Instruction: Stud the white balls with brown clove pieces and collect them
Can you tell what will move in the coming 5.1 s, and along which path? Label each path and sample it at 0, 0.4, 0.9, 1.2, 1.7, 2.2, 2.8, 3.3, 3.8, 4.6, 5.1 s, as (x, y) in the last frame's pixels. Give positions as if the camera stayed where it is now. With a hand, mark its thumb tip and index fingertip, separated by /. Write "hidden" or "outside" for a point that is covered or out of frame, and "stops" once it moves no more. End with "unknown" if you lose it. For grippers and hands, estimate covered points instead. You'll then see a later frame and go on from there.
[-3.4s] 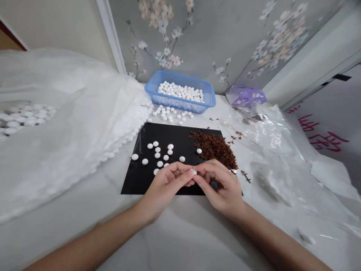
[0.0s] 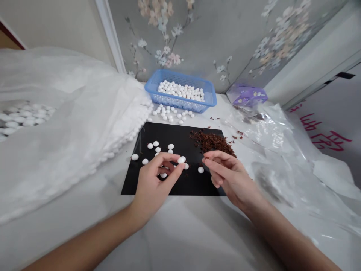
white ball: (182, 160) (185, 164) (192, 169) (193, 171) (193, 175) (193, 177) (166, 145) (163, 150) stops
brown clove piece: (203, 160) (200, 165) (200, 170) (199, 172) (199, 175) hidden hidden hidden hidden hidden hidden
left hand: (182, 165)/(181, 161) (184, 168)/(184, 163) (189, 174)/(194, 167) (190, 176)/(195, 168) (192, 180)/(196, 173) (192, 183)/(196, 176) (166, 148)/(168, 145) (163, 135)/(167, 130) (148, 119)/(146, 120) (192, 172)/(193, 166) (194, 175)/(198, 170)
right hand: (205, 161)/(205, 156) (206, 164)/(202, 159) (204, 170)/(202, 174) (201, 172)/(200, 177) (201, 175)/(201, 177) (198, 176)/(201, 179) (194, 178)/(187, 176) (195, 181)/(190, 183) (192, 188)/(185, 192) (200, 186)/(198, 186) (203, 180)/(201, 182)

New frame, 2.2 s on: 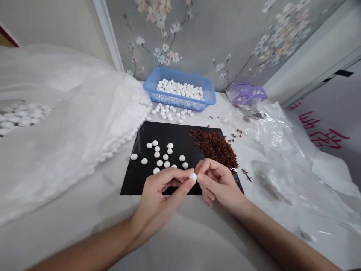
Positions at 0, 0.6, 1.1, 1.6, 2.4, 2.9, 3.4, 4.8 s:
white ball: (193, 177) (165, 145) (162, 150) stops
white ball: hidden hidden hidden hidden (193, 170) (194, 174) (195, 180) (164, 147)
left hand: (192, 182)/(196, 176) (165, 147)/(167, 144) (162, 134)/(166, 130) (147, 119)/(145, 120) (192, 171)/(192, 165) (194, 175)/(197, 170) (196, 182)/(199, 176) (161, 132)/(162, 129)
right hand: (197, 175)/(200, 178) (193, 178)/(186, 175) (194, 180)/(189, 183) (191, 188)/(184, 191) (199, 186)/(197, 186) (202, 180)/(200, 182) (201, 178)/(205, 178) (206, 155)/(202, 154)

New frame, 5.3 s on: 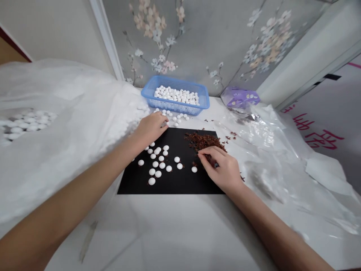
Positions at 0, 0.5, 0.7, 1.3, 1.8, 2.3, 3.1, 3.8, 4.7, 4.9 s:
white ball: hidden (182, 139) (192, 170) (190, 168) (189, 169) (187, 167) (189, 169) (167, 147) hidden hidden
white ball: hidden hidden hidden hidden hidden hidden hidden hidden (178, 123) (188, 127)
brown clove piece: hidden hidden (200, 157) (193, 164) (192, 165) (192, 166) (193, 165) hidden hidden hidden
left hand: (167, 125)/(168, 125) (183, 140)/(182, 136) (194, 167)/(196, 167) (191, 166)/(192, 171) (190, 167)/(194, 170) (188, 166)/(192, 166) (191, 168)/(193, 166) (167, 145)/(168, 145) (178, 125)/(177, 125) (190, 131)/(189, 130)
right hand: (202, 155)/(200, 156) (205, 156)/(200, 154) (205, 159)/(203, 158) (199, 168)/(195, 167) (197, 167)/(193, 168) (193, 172)/(191, 166) (206, 159)/(203, 155) (201, 164)/(192, 164) (203, 155)/(201, 155) (208, 152)/(205, 152)

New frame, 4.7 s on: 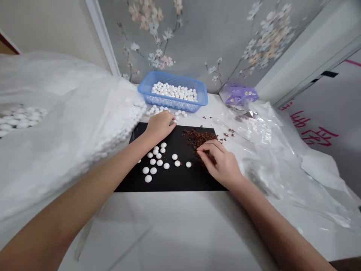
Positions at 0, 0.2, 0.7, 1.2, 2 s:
white ball: (175, 120) (185, 125) (188, 169) stops
left hand: (176, 123)/(174, 122) (187, 128)/(187, 127) (189, 169)/(190, 167) (188, 168)/(190, 165) (188, 169)/(190, 169)
right hand: (200, 152)/(198, 152) (206, 150)/(203, 149) (197, 163)/(193, 161) (195, 167)/(192, 166) (190, 174)/(192, 170)

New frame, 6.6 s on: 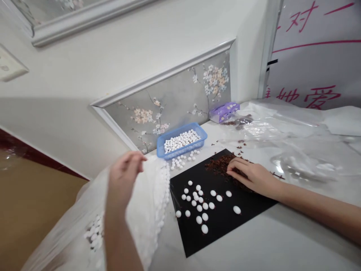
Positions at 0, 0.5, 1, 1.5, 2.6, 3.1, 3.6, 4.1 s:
white ball: hidden hidden (279, 192) (236, 176) (233, 177) (230, 177) stops
brown clove piece: hidden hidden hidden (233, 166) (232, 175) (231, 176) (230, 176) hidden
left hand: (152, 156)/(156, 161) (181, 169)/(184, 167) (275, 190)/(276, 189) (239, 179)/(238, 177) (233, 179)/(234, 180) (228, 179)/(232, 179) stops
right hand: (230, 171)/(230, 174) (234, 170)/(230, 170) (240, 159)/(239, 159) (238, 165)/(235, 167) (236, 173)/(233, 177) (235, 182)/(231, 177) (233, 181)/(229, 177) (233, 180)/(229, 179)

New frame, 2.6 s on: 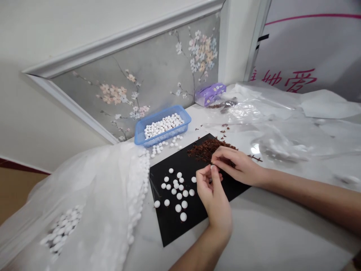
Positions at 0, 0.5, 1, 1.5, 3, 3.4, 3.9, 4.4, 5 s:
white ball: (213, 167) (210, 167) (210, 166) (210, 167) (163, 158) stops
left hand: (213, 167)/(214, 168) (209, 168)/(212, 167) (209, 168)/(210, 166) (209, 168)/(210, 166) (158, 159)/(160, 155) (155, 160)/(158, 157) (211, 159)/(210, 156) (208, 163)/(206, 159) (207, 162)/(205, 159)
right hand: (216, 161)/(214, 164) (215, 170)/(212, 165) (214, 169)/(210, 165) (213, 168)/(209, 167) (217, 167)/(212, 165) (215, 167)/(206, 166) (213, 170)/(209, 170) (215, 165)/(214, 167) (213, 160)/(212, 158)

